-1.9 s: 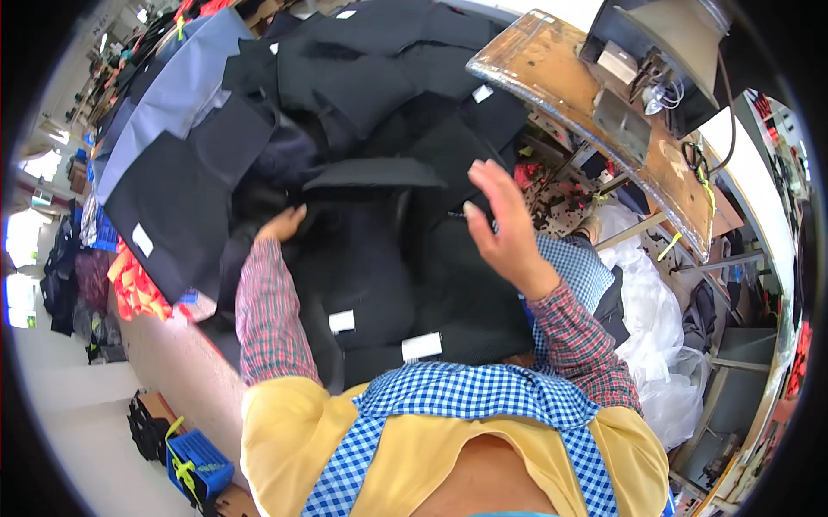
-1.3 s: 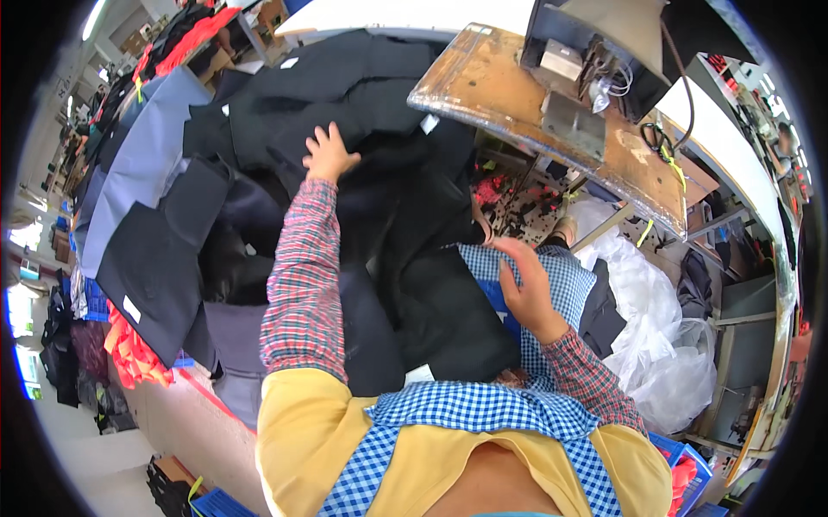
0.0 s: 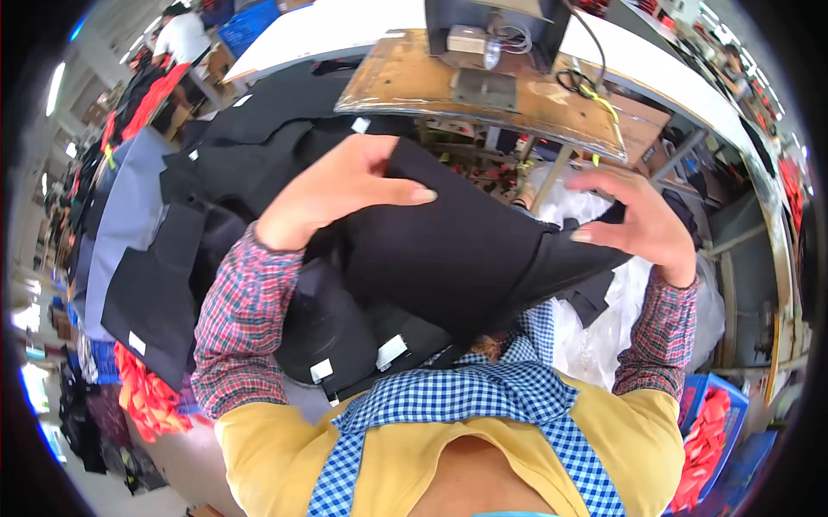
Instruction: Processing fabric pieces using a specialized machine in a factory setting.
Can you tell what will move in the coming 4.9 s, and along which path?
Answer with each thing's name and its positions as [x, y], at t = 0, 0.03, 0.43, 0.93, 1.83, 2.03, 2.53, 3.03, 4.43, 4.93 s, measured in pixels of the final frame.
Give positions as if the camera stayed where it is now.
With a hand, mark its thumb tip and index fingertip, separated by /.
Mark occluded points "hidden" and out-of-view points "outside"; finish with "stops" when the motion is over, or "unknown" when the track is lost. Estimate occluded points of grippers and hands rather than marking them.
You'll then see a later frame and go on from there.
black fabric piece: [453, 246] [461, 245] [554, 215] [567, 144] [594, 145] [584, 128] [577, 121] [595, 129] [565, 137] [541, 133]
left hand: [427, 199]/[432, 183] [448, 194]/[453, 181] [508, 202]/[515, 190] [534, 145]/[533, 140] [532, 90]/[539, 85] [522, 71]/[526, 64] [513, 66]/[515, 63] [565, 107]/[568, 100] [535, 130]/[534, 104] [509, 120]/[507, 100]
right hand: [577, 240]/[572, 191] [576, 236]/[574, 177] [571, 189]/[564, 168] [547, 88]/[554, 74] [603, 55]/[618, 66] [594, 46]/[611, 57] [584, 41]/[602, 53] [626, 54]/[640, 72] [534, 53]/[537, 50] [507, 51]/[513, 47]

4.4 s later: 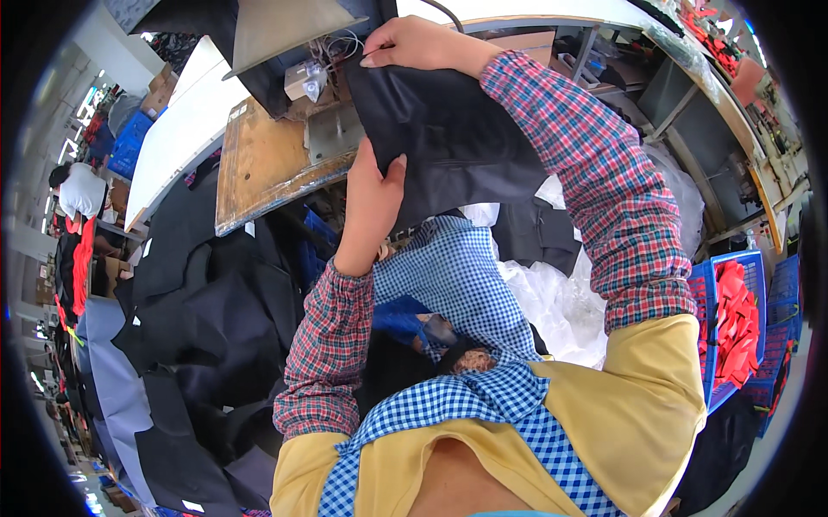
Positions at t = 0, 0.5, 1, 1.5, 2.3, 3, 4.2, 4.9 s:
black fabric piece: [446, 136] [421, 144] [430, 150] [418, 145] [616, 296] stops
black fabric piece with white label: [395, 368] [395, 368] [395, 368] [395, 368] [366, 379] [354, 375] [359, 365] [359, 365]
translucent white plastic sheet: [563, 297] [563, 297] [563, 297] [563, 297] [563, 297] [563, 297] [563, 297] [594, 272]
left hand: [405, 156]/[391, 125] [375, 155]/[363, 133] [377, 175]/[366, 149] [367, 167]/[357, 140] [357, 382]/[335, 386] [434, 350]/[416, 348] [356, 295]/[344, 278] [365, 257]/[363, 252]
right hand: [364, 64]/[369, 56] [339, 76]/[345, 66] [352, 84]/[351, 76] [342, 78]/[333, 70] [567, 92]/[567, 64] [442, 273]/[438, 237] [493, 282]/[500, 271] [515, 308]/[515, 310]

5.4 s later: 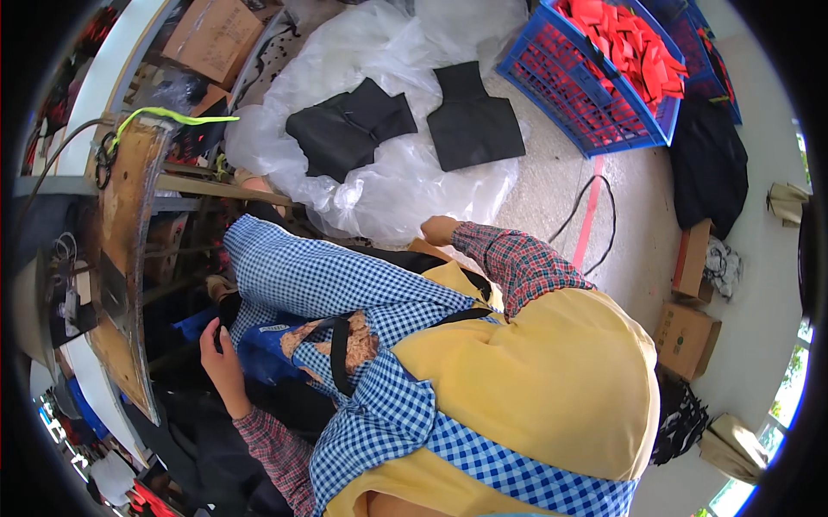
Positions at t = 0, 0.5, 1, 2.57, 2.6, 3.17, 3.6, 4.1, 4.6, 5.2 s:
black fabric piece: hidden hidden [224, 426] [215, 450] [215, 465] [172, 439] [138, 395] [132, 382] [159, 407] [197, 387]
translucent white plastic sheet: [395, 142] [347, 73] stops
left hand: [221, 332]/[215, 320] [210, 400]/[203, 393] [200, 422]/[193, 418] [185, 474]/[179, 468] [190, 488]/[184, 482] [115, 400]/[118, 389] [89, 338]/[86, 325] [85, 324]/[82, 308] [103, 364]/[110, 362] [134, 352]/[126, 328]
right hand: [426, 239]/[429, 235] [283, 240]/[293, 230] [320, 183]/[317, 171] [225, 298]/[208, 291] [215, 316]/[196, 307] [170, 402]/[163, 389] [141, 372]/[130, 350] [137, 367]/[127, 349] [152, 363]/[143, 345] [134, 279]/[110, 258]

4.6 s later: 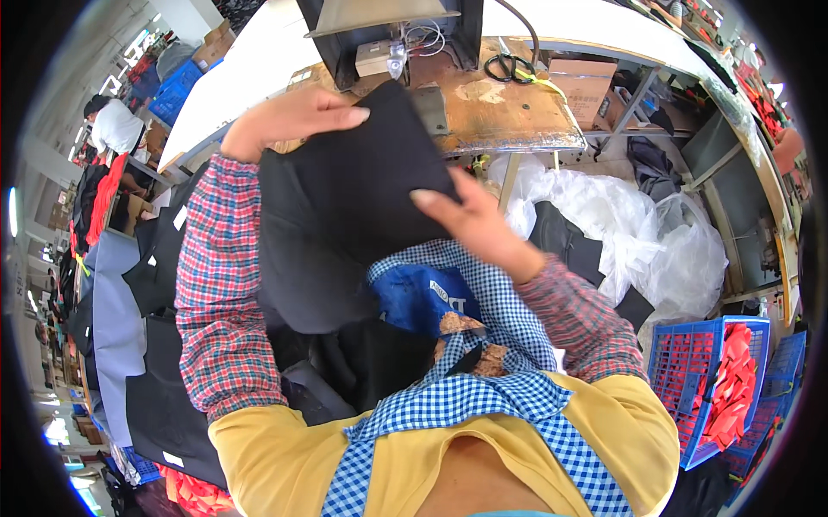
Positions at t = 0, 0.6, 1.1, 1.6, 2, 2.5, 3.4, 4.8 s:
black fabric piece: [343, 207] [421, 258] [504, 197] [490, 165] [497, 182] [622, 227] hidden [647, 265]
black fabric piece with ribbed panel: hidden hidden hidden hidden hidden [267, 261] [276, 278] [336, 183]
left hand: [361, 119]/[346, 126] [430, 173]/[436, 155] [427, 162]/[413, 140] [411, 150]/[404, 120] [418, 174]/[409, 145] [392, 274]/[392, 231] [228, 264]/[226, 274] [352, 92]/[354, 83]
right hand: [419, 197]/[413, 176] [518, 171]/[520, 137] [460, 74]/[459, 70] [423, 62]/[421, 57] [433, 88]/[432, 82] [558, 72]/[557, 60] [502, 132]/[491, 116] [377, 126]/[390, 127]

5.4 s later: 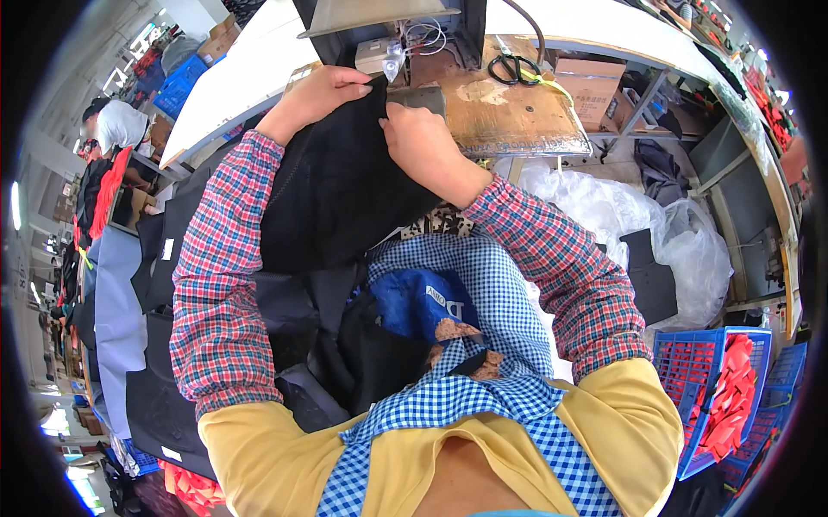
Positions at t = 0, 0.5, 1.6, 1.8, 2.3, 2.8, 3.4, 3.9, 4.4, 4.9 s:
black fabric piece with ribbed panel: [339, 181] [357, 219] [522, 179] [517, 179] [513, 177] [626, 242] [595, 240] stops
black fabric piece: [199, 244] [199, 244] [199, 244] [199, 244] [199, 244] [199, 244] [191, 264] [241, 263] [243, 250] [310, 157]
left hand: [365, 90]/[367, 83] [315, 146]/[308, 148] [416, 101]/[399, 104] [412, 99]/[396, 103] [409, 102]/[393, 108] [320, 211]/[319, 201] [217, 258]/[215, 259] [206, 251]/[215, 246] [254, 165]/[242, 157] [331, 98]/[320, 101]
right hand: [382, 123]/[396, 126] [447, 156]/[456, 151] [612, 136]/[614, 129] [607, 137]/[610, 128] [601, 142]/[603, 131] [689, 206]/[684, 192] [585, 158]/[582, 136] [344, 264]/[298, 221] [311, 199]/[305, 187] [359, 129]/[352, 127]

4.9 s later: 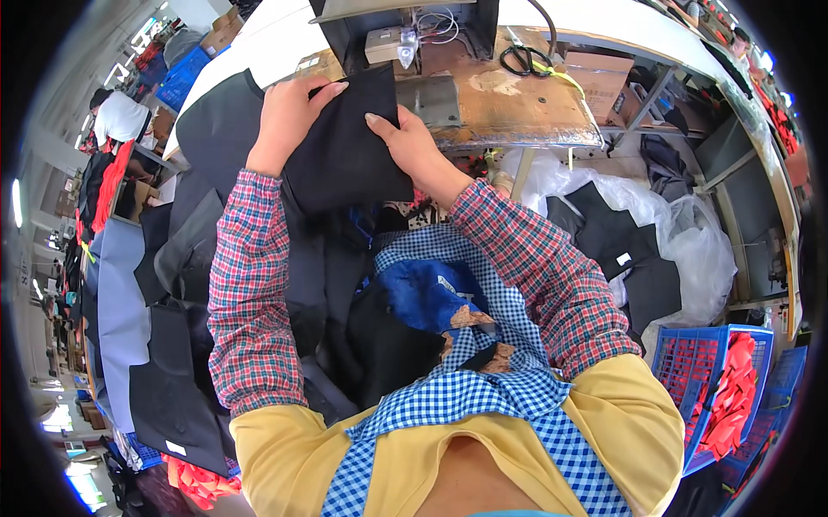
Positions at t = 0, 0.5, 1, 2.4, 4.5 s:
black fabric piece: [323, 142] [332, 137] [327, 145] [524, 159] [660, 192]
left hand: [342, 84]/[330, 87] [349, 76]/[337, 79] [346, 84]/[331, 85] [453, 141]/[443, 121] unknown
right hand: [371, 116]/[364, 114] [377, 112]/[370, 106] [377, 119]/[369, 114] [465, 48]/[466, 44] [769, 146]/[770, 137]

